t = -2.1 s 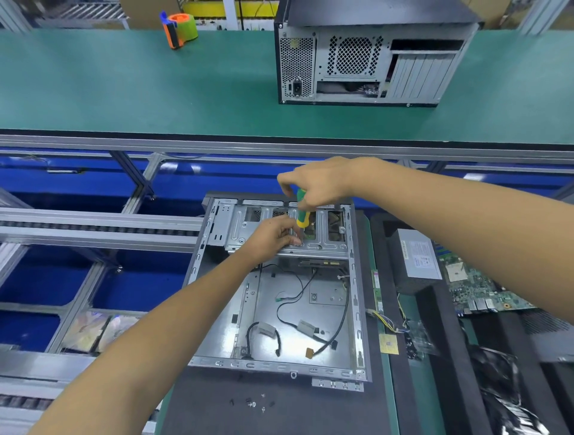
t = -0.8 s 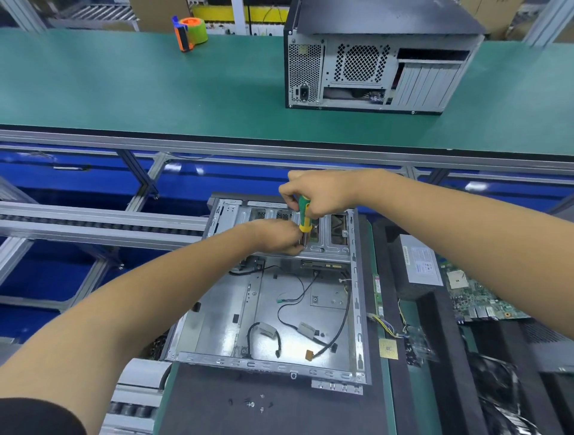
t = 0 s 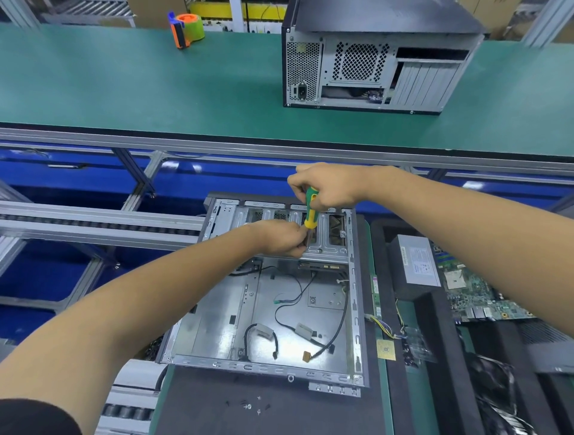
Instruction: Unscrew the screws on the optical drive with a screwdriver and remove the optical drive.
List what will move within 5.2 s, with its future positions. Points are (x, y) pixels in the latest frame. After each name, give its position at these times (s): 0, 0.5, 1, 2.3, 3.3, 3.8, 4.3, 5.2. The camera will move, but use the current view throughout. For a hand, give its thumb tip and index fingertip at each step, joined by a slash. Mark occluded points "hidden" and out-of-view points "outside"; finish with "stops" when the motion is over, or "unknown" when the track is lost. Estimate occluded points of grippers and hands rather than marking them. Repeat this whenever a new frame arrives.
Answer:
green and yellow screwdriver: (310, 220) (314, 218) (340, 204) (351, 204) (353, 210) (349, 214) (349, 210) (355, 211)
left hand: (299, 245)/(290, 242) (304, 245)/(295, 241) (314, 214)/(317, 223) (345, 222)/(343, 226) (349, 228)/(341, 230) (348, 228)/(337, 232) stops
right hand: (318, 206)/(309, 201) (319, 202)/(310, 198) (348, 189)/(342, 182) (343, 175)/(352, 185) (361, 197)/(360, 191) (358, 199)/(342, 197) (366, 190)/(346, 203) (348, 191)/(340, 189)

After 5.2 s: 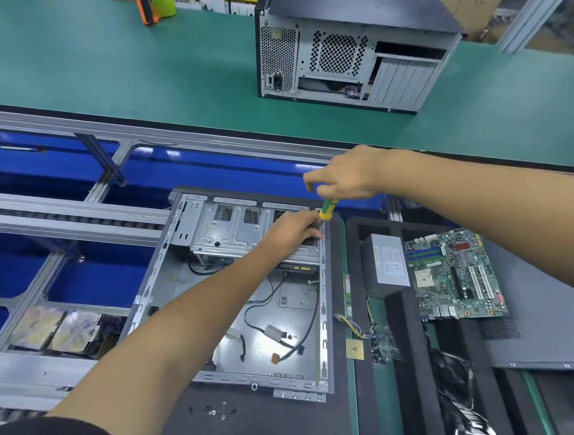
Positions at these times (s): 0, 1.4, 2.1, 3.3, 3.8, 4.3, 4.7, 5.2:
green and yellow screwdriver: (326, 213) (323, 210) (325, 211) (326, 206) (322, 225) (322, 228) (321, 227) (322, 234)
left hand: (319, 232)/(311, 233) (315, 238)/(312, 231) (315, 237)/(312, 231) (314, 230)/(309, 227) (282, 204)/(285, 213) (316, 248)/(317, 244) stops
right hand: (320, 192)/(312, 189) (319, 184)/(319, 185) (325, 188)/(320, 189) (338, 190)/(325, 191) (336, 207)/(320, 206) (336, 211)/(320, 210) (329, 212)/(319, 207) (323, 217)/(328, 213)

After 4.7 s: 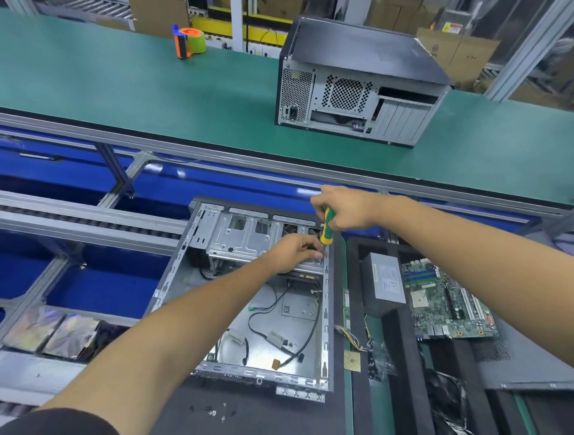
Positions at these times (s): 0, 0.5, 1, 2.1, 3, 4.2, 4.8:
left hand: (319, 255)/(319, 255) (318, 257)/(319, 256) (319, 259)/(318, 257) (319, 265)/(318, 261) (315, 264)/(318, 261) (319, 265)/(318, 261) (313, 265)/(318, 263)
right hand: (335, 225)/(326, 219) (329, 228)/(334, 225) (328, 226)/(335, 219) (325, 232)/(318, 218) (338, 228)/(321, 223) (330, 221)/(330, 221) (319, 219)/(323, 217)

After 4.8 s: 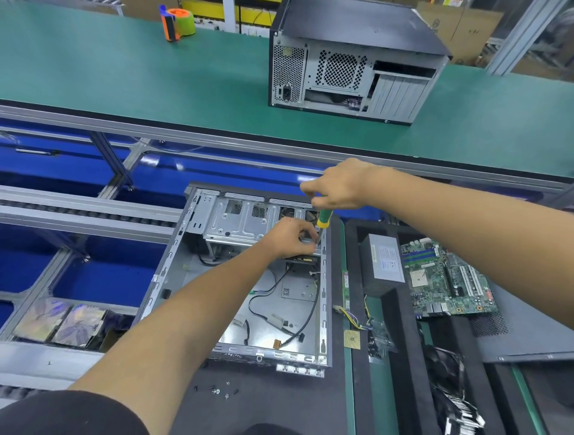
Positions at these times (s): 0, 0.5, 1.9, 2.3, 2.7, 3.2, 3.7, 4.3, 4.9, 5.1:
green and yellow screwdriver: (323, 222) (324, 221) (325, 213) (329, 212) (331, 208) (330, 217) (304, 278) (273, 308) stops
left hand: (310, 247)/(315, 244) (312, 246)/(313, 243) (315, 235)/(308, 225) (309, 233)/(307, 222) (297, 208)/(293, 223) (283, 220)/(293, 224) (268, 268)/(280, 271) (228, 370)/(238, 377) (218, 401)/(232, 381) (214, 399)/(233, 374)
right hand: (314, 199)/(318, 197) (334, 208)/(310, 205) (324, 198)/(325, 194) (326, 199)/(328, 193) (336, 190)/(337, 187) (355, 219)/(357, 221) (312, 299)/(318, 286) (289, 327)/(286, 315) (289, 329)/(284, 317) (289, 330)/(282, 320)

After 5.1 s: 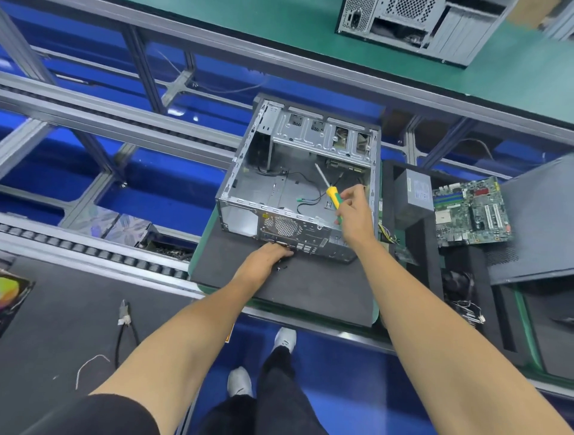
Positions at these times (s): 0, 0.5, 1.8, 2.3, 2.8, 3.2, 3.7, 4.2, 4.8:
green and yellow screwdriver: (333, 193) (339, 187) (361, 160) (361, 161) (362, 161) (361, 161) (358, 162) (405, 158) (512, 208)
disk drive with green circuit board: (346, 166) (346, 166) (345, 171) (343, 172) (342, 183) (333, 180) (324, 180) (368, 158) (463, 222)
left hand: (275, 259)/(289, 246) (274, 261)/(291, 250) (344, 158)/(328, 166) (346, 170)/(335, 173) (343, 191)/(330, 185) (331, 182)/(319, 180) (320, 171)/(318, 173) (363, 165)/(356, 162) (474, 256)/(472, 231)
right hand: (343, 212)/(342, 200) (344, 209)/(343, 203) (364, 178)/(366, 170) (366, 179)/(367, 171) (366, 181)/(369, 173) (365, 178)/(368, 173) (362, 176)/(361, 172) (391, 163)/(393, 172) (490, 214)/(484, 219)

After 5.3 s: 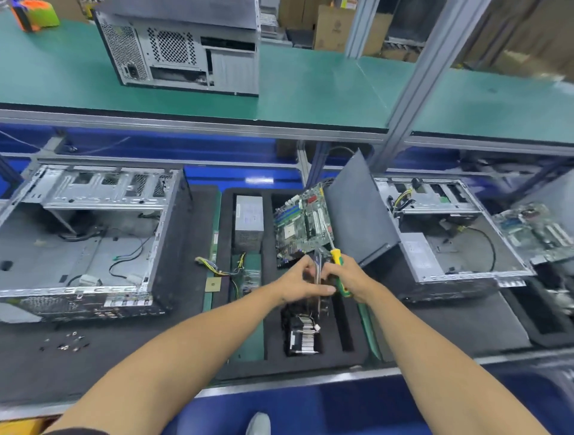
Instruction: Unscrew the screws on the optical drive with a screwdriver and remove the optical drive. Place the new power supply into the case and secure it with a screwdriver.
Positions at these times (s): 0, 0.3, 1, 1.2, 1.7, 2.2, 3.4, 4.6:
green and yellow screwdriver: (336, 256) (353, 249) (353, 274) (348, 287) (296, 279) (182, 347) (95, 411) (131, 377)
disk drive with green circuit board: (318, 274) (339, 278) (347, 312) (344, 319) (349, 311) stops
left hand: (332, 292)/(312, 275) (356, 309)/(328, 260) (352, 333)/(340, 277) (347, 337)/(338, 288) (281, 301)/(278, 285) (114, 356)/(127, 340) outside (87, 395)/(90, 394)
right hand: (322, 276)/(323, 273) (338, 259)/(344, 266) (347, 293)/(345, 291) (344, 302)/(344, 303) (292, 290)/(292, 291) (177, 356)/(174, 356) (95, 427)/(91, 427) (129, 387)/(125, 391)

